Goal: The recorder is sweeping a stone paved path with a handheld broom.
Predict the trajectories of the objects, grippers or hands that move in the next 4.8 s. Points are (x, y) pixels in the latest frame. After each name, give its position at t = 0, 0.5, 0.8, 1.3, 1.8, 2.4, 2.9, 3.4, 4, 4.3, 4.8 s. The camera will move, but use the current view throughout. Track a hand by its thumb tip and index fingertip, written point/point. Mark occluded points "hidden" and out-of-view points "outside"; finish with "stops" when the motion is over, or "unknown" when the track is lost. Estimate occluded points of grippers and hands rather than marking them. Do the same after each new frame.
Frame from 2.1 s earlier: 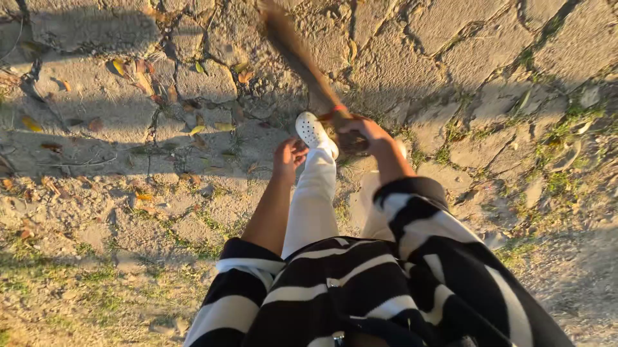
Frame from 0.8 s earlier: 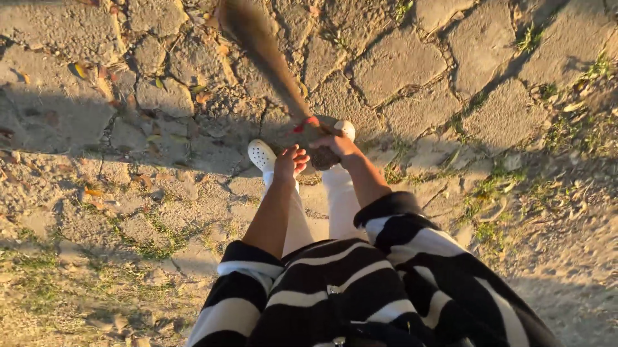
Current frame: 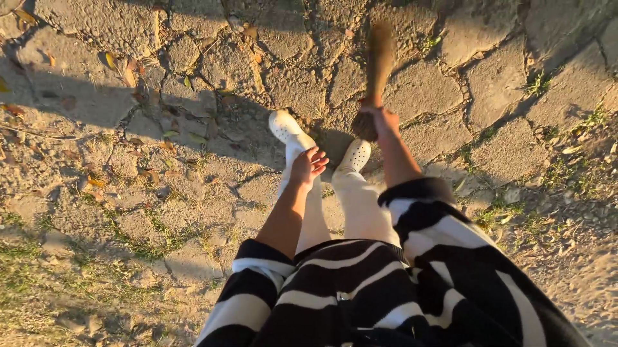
stick broom with red band: (376, 79) (256, 31) (239, 11) outside (243, 63) (239, 35) outside (107, 88) (56, 186) (58, 182) (47, 164)
left hand: (315, 148)/(317, 148) (265, 126)/(270, 127) (249, 119)/(255, 119) (228, 110)/(237, 108) (263, 77)/(267, 73) (272, 62)/(282, 58) (256, 64)/(265, 58) (129, 81)/(143, 64) (58, 152)/(47, 114) (55, 153)/(40, 114) (81, 144)/(72, 124)
right hand: (366, 107)/(370, 109) (286, 86)/(284, 73) (247, 47)/(251, 49) (207, 23)/(212, 25) (278, 65)/(285, 70) (257, 33)/(265, 35) (230, 15)/(246, 15) (110, 105)/(149, 99) (4, 215)/(22, 174) outside/(11, 170) (28, 184)/(45, 158)

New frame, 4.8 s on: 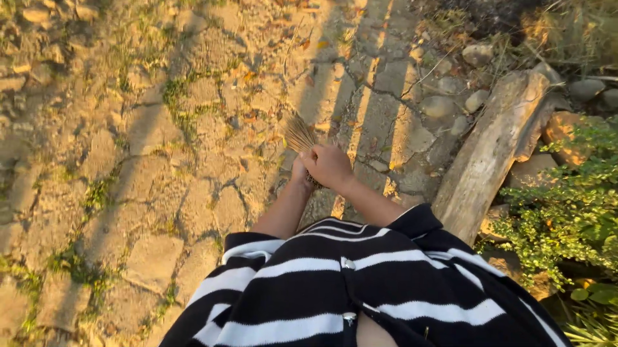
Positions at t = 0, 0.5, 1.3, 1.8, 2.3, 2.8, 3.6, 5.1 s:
stick broom with red band: (302, 142) (296, 173) (303, 165) (319, 163) (324, 166) (337, 185) (349, 185) (365, 188)
left hand: (305, 146)/(317, 147) (317, 158)/(331, 159) (318, 160)/(337, 165) (334, 164)/(346, 173) (344, 175)/(353, 182) (338, 206)/(351, 215) (321, 263)/(324, 266) (343, 242)/(346, 242)
right hand: (303, 154)/(313, 158) (315, 159)/(320, 163) (319, 164)/(325, 169) (326, 169)/(334, 178) (356, 169)/(348, 181) (348, 206)/(339, 210) (348, 203)/(344, 205) (369, 221)/(370, 220)

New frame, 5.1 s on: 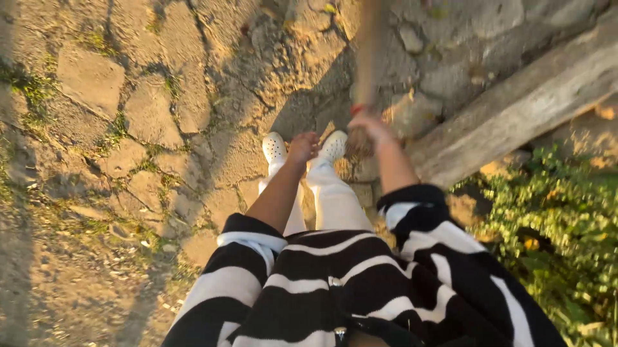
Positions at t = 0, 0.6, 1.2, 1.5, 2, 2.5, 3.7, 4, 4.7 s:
stick broom with red band: (367, 72) (373, 17) (301, 11) (213, 34) outside outside outside outside outside
left hand: (312, 134)/(316, 133) (271, 115)/(276, 119) (228, 96)/(234, 95) (242, 90)/(251, 96) (250, 64)/(254, 64) (258, 39)/(263, 39) outside outside/(208, 1) outside
right hand: (351, 123)/(354, 120) (330, 69)/(351, 58) (272, 68)/(284, 65) (236, 62)/(240, 67) (293, 20)/(294, 25) outside outside outside outside

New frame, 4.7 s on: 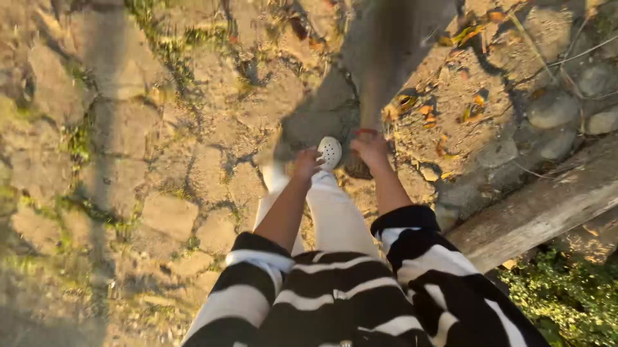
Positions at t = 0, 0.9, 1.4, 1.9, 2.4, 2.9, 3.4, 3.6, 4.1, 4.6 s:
stick broom with red band: (377, 85) (311, 55) (282, 46) (305, 48) outside (309, 16) outside outside outside outside
left hand: (315, 146)/(318, 148) (248, 119)/(256, 123) (228, 119)/(237, 120) (228, 112)/(238, 112) (231, 90)/(236, 92) (273, 59)/(278, 64) (268, 50)/(281, 55) (254, 40)/(265, 48) (255, 28)/(269, 37) outside
right hand: (352, 141)/(366, 133) (293, 108)/(301, 105) (258, 94)/(269, 87) (274, 104)/(287, 100) (297, 25)/(297, 35) (327, 32)/(323, 44) (276, 17)/(270, 22) outside/(279, 2) (270, 2)/(266, 16) outside

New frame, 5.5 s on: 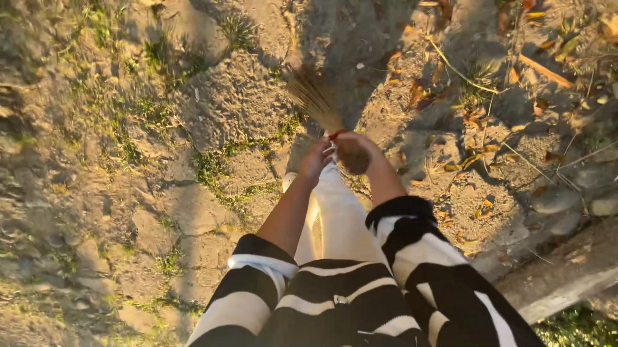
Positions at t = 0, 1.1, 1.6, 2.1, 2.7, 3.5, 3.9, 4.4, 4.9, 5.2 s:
stick broom with red band: (326, 116) (204, 8) (227, 4) outside outside outside outside outside outside outside
left hand: (326, 139)/(330, 140) (203, 81)/(216, 81) (212, 62)/(231, 67) (216, 60)/(231, 65) (243, 37)/(259, 44) (304, 30)/(313, 40) (324, 25)/(328, 40) (301, 19)/(306, 29) outside outside
right hand: (341, 133)/(338, 140) (229, 35)/(229, 42) (235, 63)/(247, 48) outside outside (337, 45)/(337, 40) (442, 22)/(432, 25) (349, 22)/(345, 39) outside outside

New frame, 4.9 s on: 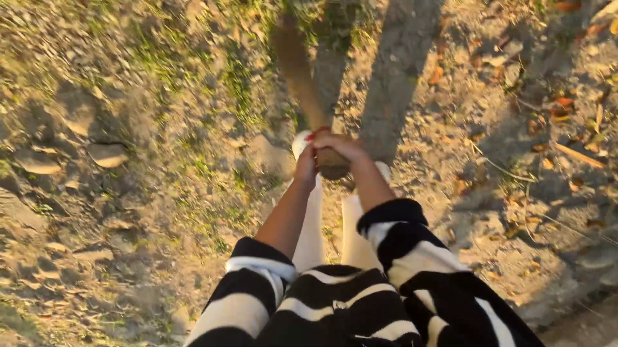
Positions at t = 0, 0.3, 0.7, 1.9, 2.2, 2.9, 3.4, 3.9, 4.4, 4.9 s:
stick broom with red band: (307, 96) (311, 67) (314, 57) outside outside outside outside (425, 20) outside outside
left hand: (311, 141)/(322, 141) (279, 131)/(288, 131) (287, 135)/(297, 135) (267, 15)/(280, 21) outside (238, 13)/(258, 21) (281, 23)/(296, 32) (360, 47)/(370, 56) outside outside
right hand: (316, 143)/(311, 142) (300, 109)/(305, 112) (315, 101)/(320, 101) (297, 16)/(309, 21) outside outside outside/(346, 3) (400, 72)/(404, 74) (402, 35)/outside outside

